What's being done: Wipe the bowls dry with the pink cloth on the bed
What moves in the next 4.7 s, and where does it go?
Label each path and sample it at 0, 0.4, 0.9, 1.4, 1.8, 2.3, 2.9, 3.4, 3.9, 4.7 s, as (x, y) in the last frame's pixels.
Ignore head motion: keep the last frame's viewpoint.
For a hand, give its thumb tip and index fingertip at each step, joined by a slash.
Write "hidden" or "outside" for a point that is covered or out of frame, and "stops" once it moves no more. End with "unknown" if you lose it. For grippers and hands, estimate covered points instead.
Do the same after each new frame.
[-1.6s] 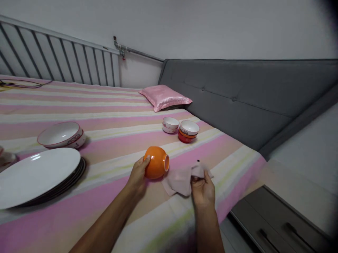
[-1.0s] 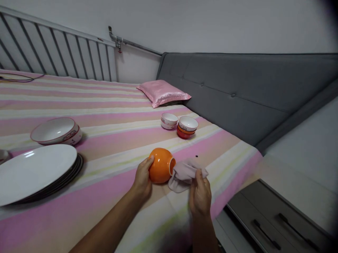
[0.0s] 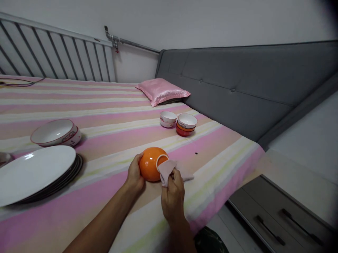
right hand: (167, 179)/(161, 169) (169, 179)/(162, 173) (172, 181)/(166, 169) (170, 184)/(160, 174) (170, 182)/(162, 170) (172, 184)/(165, 171) (171, 183)/(164, 173) (169, 185)/(160, 180) (170, 183)/(162, 172) (175, 181)/(171, 170)

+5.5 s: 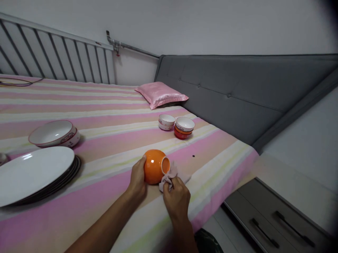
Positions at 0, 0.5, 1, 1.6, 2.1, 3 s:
orange bowl: (156, 167) (159, 166) (159, 167) (159, 167) (156, 167) (162, 171)
pink cloth: (172, 176) (171, 176) (173, 176) (184, 176) (197, 180) (186, 175)
right hand: (170, 182)/(166, 182) (169, 182)/(165, 180) (174, 178)/(172, 173) (196, 173)/(191, 176) (207, 177)/(201, 174) (175, 175)/(173, 176)

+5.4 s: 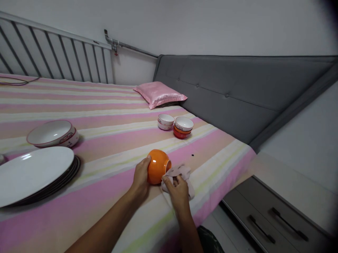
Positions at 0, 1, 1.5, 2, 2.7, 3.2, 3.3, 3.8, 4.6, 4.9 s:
right hand: (164, 177)/(166, 175) (166, 178)/(167, 185) (168, 178)/(166, 174) (176, 179)/(169, 175) (180, 177)/(173, 174) (176, 181)/(169, 182) (175, 180)/(170, 184) (174, 175)/(170, 179) (171, 181)/(173, 189) (172, 182)/(169, 188)

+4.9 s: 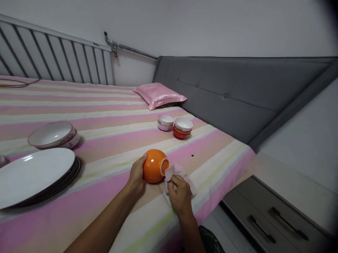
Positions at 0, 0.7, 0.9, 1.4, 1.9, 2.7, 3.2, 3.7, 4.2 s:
orange bowl: (155, 166) (158, 167) (158, 167) (155, 166) (157, 166) (163, 170) (161, 169) stops
left hand: (148, 153)/(151, 155) (152, 155)/(156, 158) (151, 154)/(156, 158) (147, 153)/(150, 155) (150, 154)/(155, 157) (159, 159)/(161, 167) (159, 160)/(161, 166) (159, 161)/(161, 169) (156, 159)/(164, 166)
right hand: (173, 182)/(170, 189) (173, 180)/(167, 182) (172, 180)/(166, 185) (171, 183)/(166, 188) (173, 181)/(165, 180) (180, 176)/(178, 167) (172, 176)/(172, 162) (170, 176)/(173, 162) (163, 180)/(159, 165)

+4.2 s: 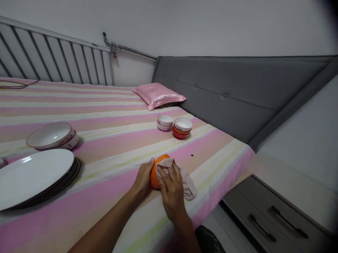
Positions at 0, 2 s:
orange bowl: (158, 170) (165, 167)
left hand: (156, 159)/(163, 166) (168, 170)/(154, 158)
right hand: (162, 180)/(159, 166) (181, 171)/(176, 165)

